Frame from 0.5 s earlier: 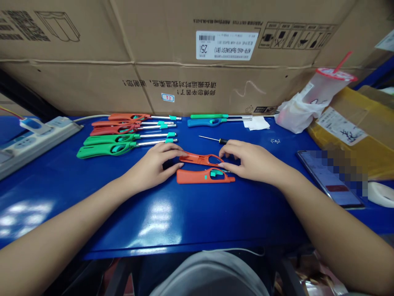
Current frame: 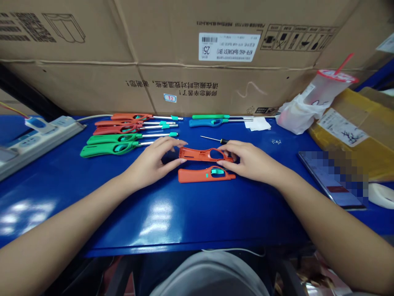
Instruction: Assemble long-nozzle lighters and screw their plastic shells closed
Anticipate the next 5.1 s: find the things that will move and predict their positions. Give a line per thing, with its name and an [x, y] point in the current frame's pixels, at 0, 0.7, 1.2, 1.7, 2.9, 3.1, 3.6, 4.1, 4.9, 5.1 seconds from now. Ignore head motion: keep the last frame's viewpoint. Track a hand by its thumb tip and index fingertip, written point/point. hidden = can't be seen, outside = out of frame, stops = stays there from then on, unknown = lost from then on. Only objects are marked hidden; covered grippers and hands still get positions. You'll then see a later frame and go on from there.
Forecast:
orange lighter shell half with green switch: [204, 175] [203, 175] [202, 172] [204, 159] stops
orange lighter shell half with slot: [204, 155] [211, 193] stops
teal plastic trigger: [217, 172] [217, 172] [218, 172] [218, 171] [216, 174] [217, 172] [215, 170] [225, 162] [231, 159] [231, 159]
left hand: [184, 160]/[186, 146] [185, 180]/[187, 171] [186, 171]/[182, 170] [186, 166]/[187, 168] [189, 178]/[190, 173] [189, 174]/[189, 172] [189, 171]/[192, 169] [188, 175]/[192, 173] [194, 179]/[197, 177] [195, 180]/[198, 175]
right hand: [218, 163]/[215, 153] [223, 173]/[227, 169] [227, 171]/[227, 171] [226, 162]/[222, 165] [231, 172]/[231, 172] [232, 169]/[233, 172] [222, 171]/[221, 171] [232, 157]/[227, 155] [214, 168]/[217, 170] [212, 172]/[215, 172]

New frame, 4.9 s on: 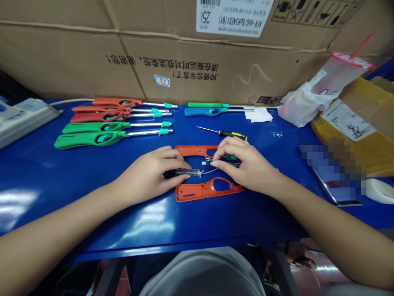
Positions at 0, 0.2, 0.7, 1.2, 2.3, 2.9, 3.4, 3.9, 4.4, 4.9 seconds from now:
orange lighter shell half with slot: [207, 189] [207, 189] [207, 189] [207, 189] [207, 189] [207, 189] [207, 189] [203, 187] [199, 180] [200, 180]
clear fuel tank with tube and metal nozzle: [198, 173] [198, 173] [198, 170] [196, 165] [195, 168] [200, 173] [196, 171] stops
left hand: [188, 175]/[192, 172] [190, 176]/[193, 170] [184, 172]/[187, 169] [181, 167]/[185, 165] [185, 171]/[189, 167] [190, 175]/[195, 172] [186, 173]/[189, 170] [191, 195]/[193, 185] [186, 187]/[188, 178] [187, 185]/[188, 178]
right hand: [211, 163]/[215, 165] [209, 167]/[212, 167] [241, 170]/[245, 170] [239, 168]/[240, 168] [219, 171]/[221, 173] [214, 158]/[211, 160] [238, 169]/[236, 171] [236, 169]/[237, 174] [239, 177]/[240, 185] [237, 178]/[240, 189]

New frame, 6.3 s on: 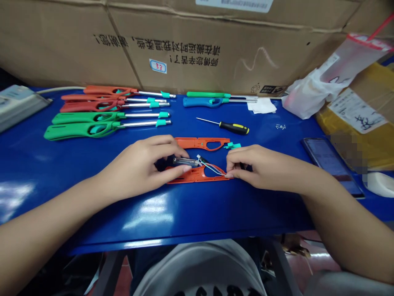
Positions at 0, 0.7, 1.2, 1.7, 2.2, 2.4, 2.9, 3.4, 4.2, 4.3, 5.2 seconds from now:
clear fuel tank with tube and metal nozzle: [196, 164] [199, 166] [198, 172] [198, 172] [196, 174] [196, 175] [194, 174] [193, 175] [192, 175] [197, 177] [197, 177]
left hand: [188, 170]/[189, 161] [185, 168]/[189, 163] [185, 174]/[188, 172] [184, 174]/[192, 170] [185, 181]/[188, 183] [183, 184]/[188, 181] [184, 177]/[191, 175] [190, 177]/[192, 175] [188, 173]/[190, 170] [187, 166]/[190, 165] [193, 154]/[205, 156]
right hand: [228, 173]/[235, 179] [231, 171]/[240, 178] [232, 172]/[242, 179] [232, 172]/[241, 179] [232, 172]/[240, 178] [232, 172]/[240, 178] [229, 173]/[225, 172] [225, 177]/[224, 176] [217, 165]/[215, 165] [220, 157]/[217, 158] [234, 147]/[234, 144]

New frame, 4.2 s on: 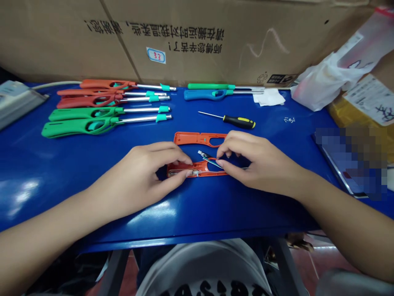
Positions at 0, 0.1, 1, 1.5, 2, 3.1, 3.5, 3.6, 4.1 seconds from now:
clear fuel tank with tube and metal nozzle: [195, 173] [200, 176] [200, 176] [200, 176] [200, 176] [200, 176] [200, 176] [200, 176] [204, 174]
teal plastic trigger: hidden hidden [238, 137] [231, 142] [226, 152] [221, 166] [219, 165] stops
small black wired igniter: [204, 155] [204, 155] [201, 158] [205, 160] [214, 154] [213, 163] [213, 160] [211, 160] [209, 163]
left hand: [190, 171]/[192, 168] [189, 164]/[193, 162] [196, 151]/[208, 153] [203, 161]/[210, 161] [206, 154]/[211, 153] [202, 166]/[216, 166] [204, 165]/[213, 162] [204, 164]/[212, 161] [204, 169]/[212, 164]
right hand: [221, 162]/[219, 162] [225, 154]/[221, 154] [239, 142]/[239, 140] [228, 143]/[226, 138] [223, 160]/[223, 151] [219, 167]/[216, 161] [216, 167]/[216, 159] [218, 172]/[213, 160] [221, 169]/[214, 165]

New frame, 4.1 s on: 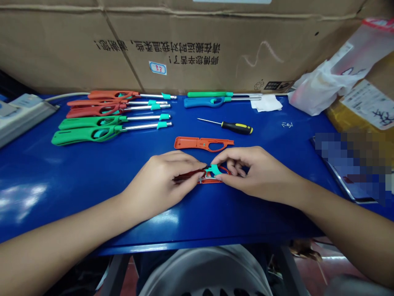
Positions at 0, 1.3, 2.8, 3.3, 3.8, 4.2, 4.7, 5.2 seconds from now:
clear fuel tank with tube and metal nozzle: [202, 179] [201, 180] [206, 179] [205, 180] [202, 182] [205, 186] [203, 189] [201, 188]
teal plastic trigger: [214, 169] [213, 172] [216, 172] [214, 173] [213, 176] [213, 180] [215, 185] [211, 182]
left hand: [201, 175]/[209, 170] [200, 183]/[206, 175] [202, 184]/[208, 172] [201, 185]/[206, 177] [204, 187]/[209, 171] [207, 184]/[210, 180] [207, 184]/[214, 184] [205, 181]/[211, 183]
right hand: [219, 175]/[212, 171] [217, 176]/[211, 173] [227, 170]/[224, 175] [226, 176]/[227, 183] [218, 178]/[219, 171] [214, 181]/[216, 176] [213, 179]/[217, 182] [218, 182]/[217, 178]

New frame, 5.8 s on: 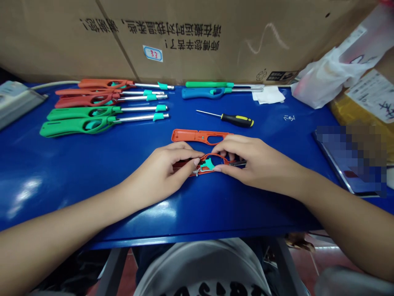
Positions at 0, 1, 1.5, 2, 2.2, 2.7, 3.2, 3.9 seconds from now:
clear fuel tank with tube and metal nozzle: [197, 171] [200, 162] stops
teal plastic trigger: [207, 164] [212, 156] stops
left hand: [200, 162]/[208, 160] [195, 162]/[200, 160] [195, 163]/[201, 160] [198, 166]/[204, 161] [198, 166]/[203, 163] [196, 164]/[198, 164] stops
right hand: [215, 168]/[212, 161] [221, 157]/[210, 151] [220, 158]/[211, 151] [220, 158]/[211, 152] [220, 158]/[211, 152] [220, 159]/[212, 153] [218, 160]/[211, 152] [217, 161]/[212, 153]

